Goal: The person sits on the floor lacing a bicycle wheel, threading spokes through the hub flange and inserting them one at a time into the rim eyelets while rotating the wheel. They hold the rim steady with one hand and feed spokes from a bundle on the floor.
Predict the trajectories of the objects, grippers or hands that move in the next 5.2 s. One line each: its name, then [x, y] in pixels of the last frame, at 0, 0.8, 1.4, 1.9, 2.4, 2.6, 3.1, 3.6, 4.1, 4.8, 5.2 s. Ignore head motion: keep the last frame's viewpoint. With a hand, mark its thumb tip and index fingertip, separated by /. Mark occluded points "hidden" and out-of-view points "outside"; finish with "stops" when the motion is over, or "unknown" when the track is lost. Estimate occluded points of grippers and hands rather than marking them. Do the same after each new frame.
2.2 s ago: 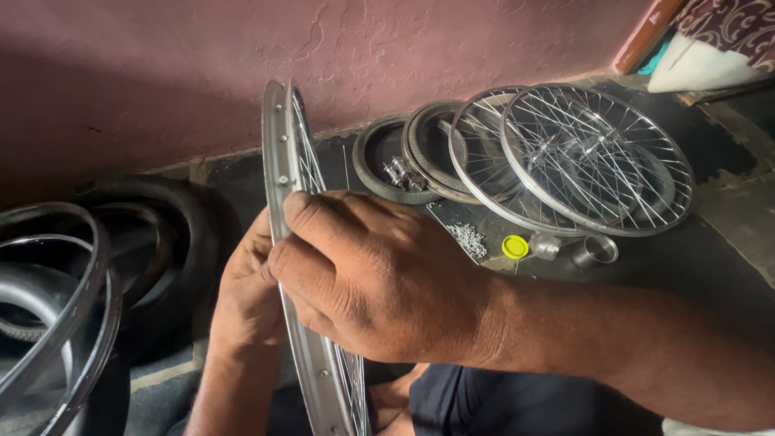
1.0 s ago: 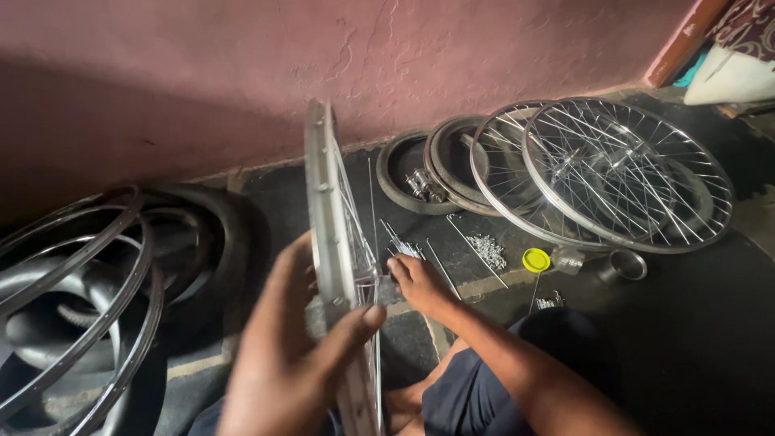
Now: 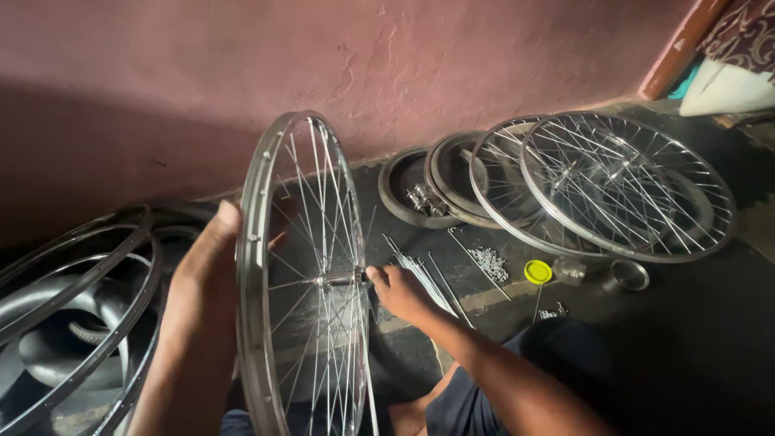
silver spoked bicycle wheel: [321, 281] [298, 281] [282, 268] [294, 272] [296, 277] [302, 274] [299, 276] [288, 270] [287, 261] [305, 258] [302, 285]
left hand: [244, 217]/[269, 194] [203, 197]/[242, 195] [218, 206]/[224, 178] [235, 239]/[245, 199] [250, 261]/[253, 211] [259, 313]/[234, 255] [252, 167]/[287, 178] [209, 243]/[246, 235] [208, 270]/[241, 256] [297, 290]/[303, 253] [302, 283]/[304, 276]
right hand: [368, 269]/[379, 283] [360, 310]/[365, 296] [330, 331]/[332, 312] [313, 232]/[314, 210] [326, 200]/[328, 194] [317, 206]/[318, 199] [307, 256]/[309, 225] [485, 257]/[482, 251] [471, 254]/[472, 251] [448, 220]/[449, 211] [438, 199]/[441, 190]

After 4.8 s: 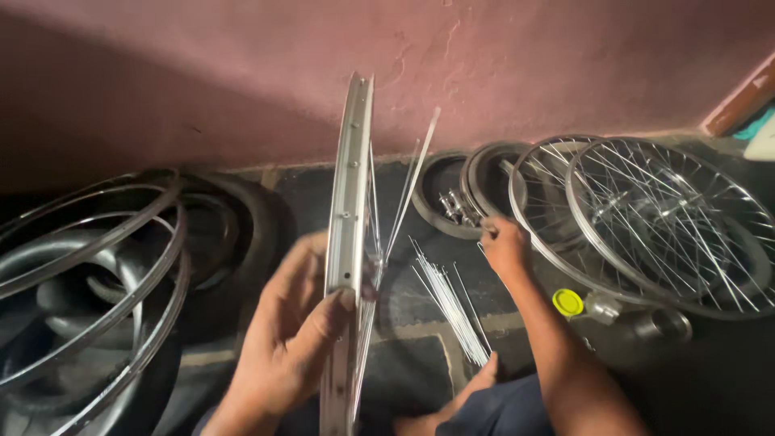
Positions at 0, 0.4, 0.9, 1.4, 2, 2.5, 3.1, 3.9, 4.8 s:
silver spoked bicycle wheel: [355, 257] [349, 285] [342, 289] [325, 273] [312, 267] [338, 252] [334, 254] [331, 233] [358, 274]
left hand: [345, 291]/[352, 250] [351, 284]/[351, 275] [334, 280]/[340, 266] [262, 265]/[271, 240] [238, 257]/[267, 258] [274, 286]/[273, 267] [258, 253]/[261, 232] [311, 351]/[277, 316] [317, 317]/[291, 310]
right hand: [485, 232]/[487, 222] [497, 214]/[502, 204] [418, 245]/[420, 231] [458, 296]/[460, 295] [366, 260]/[372, 272] [397, 241]/[399, 251] [405, 247]/[402, 256] [394, 241]/[387, 253] [371, 130]/[373, 117]

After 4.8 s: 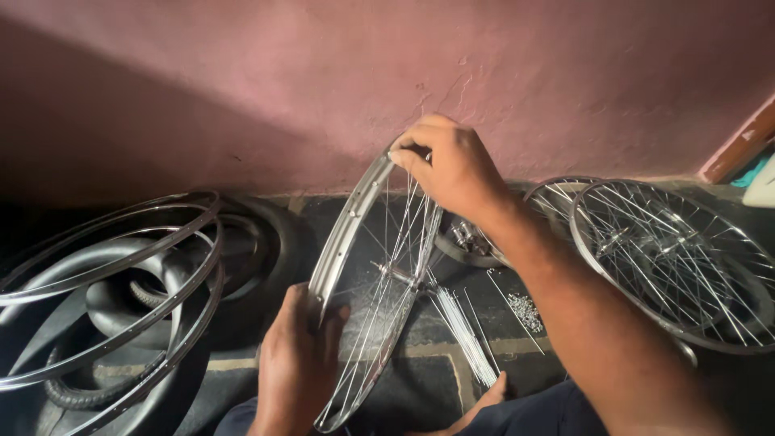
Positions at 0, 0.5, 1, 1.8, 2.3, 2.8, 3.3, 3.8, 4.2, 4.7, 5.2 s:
silver spoked bicycle wheel: [379, 272] [380, 274] [381, 269] [362, 263] [350, 263] [341, 260] [334, 259] [339, 265] [335, 263] [342, 254] [353, 252]
left hand: [341, 310]/[320, 302] [364, 320]/[338, 291] [343, 312]/[324, 288] [290, 275]/[265, 231] [326, 172]/[343, 138] [287, 175]/[302, 146] [275, 188]/[284, 160] [291, 188]/[308, 161] [280, 194]/[290, 168] [274, 227]/[262, 198] [319, 238]/[305, 218]
right hand: [396, 154]/[399, 144] [392, 152]/[395, 147] [422, 138]/[407, 119] [408, 139]/[395, 131] [412, 137]/[397, 122] [430, 151]/[418, 136] [414, 142]/[409, 135] [419, 144]/[426, 145] [427, 146]/[418, 142] [457, 177]/[459, 160] [382, 291]/[393, 289]

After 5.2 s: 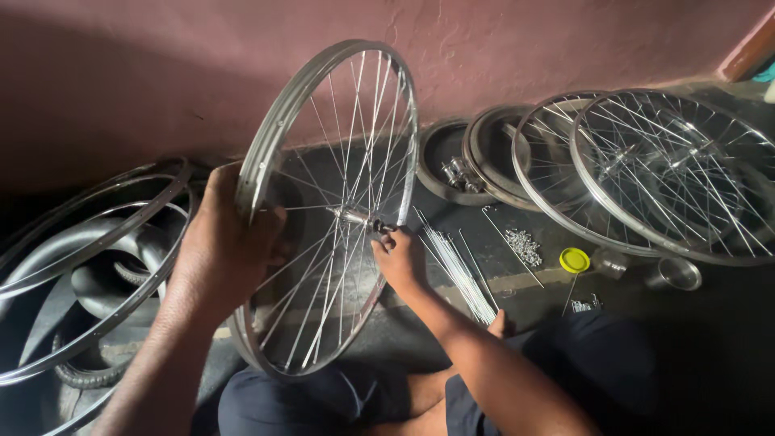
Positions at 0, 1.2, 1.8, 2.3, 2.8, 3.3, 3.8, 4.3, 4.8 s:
silver spoked bicycle wheel: [329, 211] [312, 211] [321, 212] [323, 211] [344, 212] [348, 211] [342, 212] [344, 208] [342, 200]
left hand: [275, 207]/[258, 184] [240, 195]/[227, 194] [258, 196]/[236, 178] [260, 194]/[242, 175] [297, 229]/[276, 207] [292, 207]/[301, 229] [294, 221]/[316, 243] [286, 258]/[315, 252] [303, 272]/[329, 273]
right hand: [372, 245]/[383, 242] [361, 238]/[368, 237] [371, 240]/[378, 239] [373, 251]/[379, 247] [353, 280]/[350, 267] [347, 253]/[341, 243] [351, 232]/[350, 216] [512, 232]/[513, 227] [514, 231]/[514, 229]

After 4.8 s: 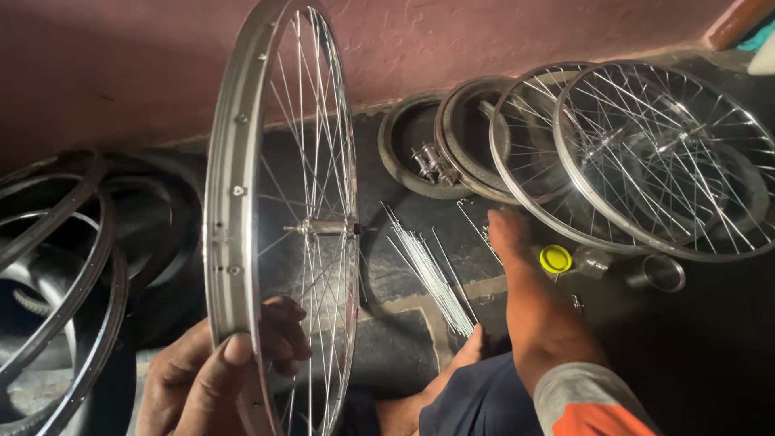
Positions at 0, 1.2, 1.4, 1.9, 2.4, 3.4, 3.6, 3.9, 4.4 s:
silver spoked bicycle wheel: [291, 228] [286, 296] [282, 302] [302, 281] [302, 280] [324, 270] [332, 275] [330, 270] [322, 268]
left hand: [240, 337]/[279, 325] [332, 323]/[313, 253] [330, 322]/[311, 250] [313, 261]/[316, 226] [312, 255]/[319, 237] [317, 223]/[335, 193] [320, 227]/[339, 200] [315, 220]/[340, 194] [304, 220]/[328, 193]
right hand: [493, 218]/[492, 216] [289, 262]/[298, 257] [278, 278]/[290, 266] [287, 281]/[302, 256] [296, 283]/[285, 258] [313, 251]/[310, 242] [317, 255]/[312, 233] [314, 249]/[307, 227] [297, 255]/[287, 233]

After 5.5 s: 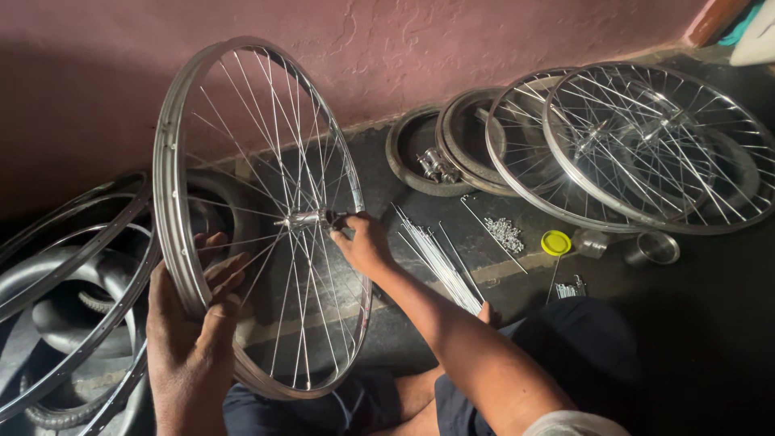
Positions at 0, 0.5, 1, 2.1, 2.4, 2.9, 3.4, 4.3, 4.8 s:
silver spoked bicycle wheel: [272, 218] [291, 215] [307, 212] [289, 208] [288, 208] [307, 223] [318, 233] [323, 226] [318, 213]
left hand: [231, 302]/[194, 241] [256, 293]/[220, 233] [275, 291]/[250, 235] [253, 275]/[230, 230] [249, 276]/[226, 227] [268, 258]/[244, 220] [258, 218]/[272, 230] [271, 252]/[295, 245] [262, 273]/[291, 274]
right hand: [333, 233]/[339, 225] [357, 236]/[358, 225] [357, 231]/[363, 229] [362, 236]/[366, 231] [334, 276]/[338, 261] [328, 285]/[323, 268] [339, 259]/[327, 245] [505, 222]/[506, 220] [486, 218]/[485, 219]

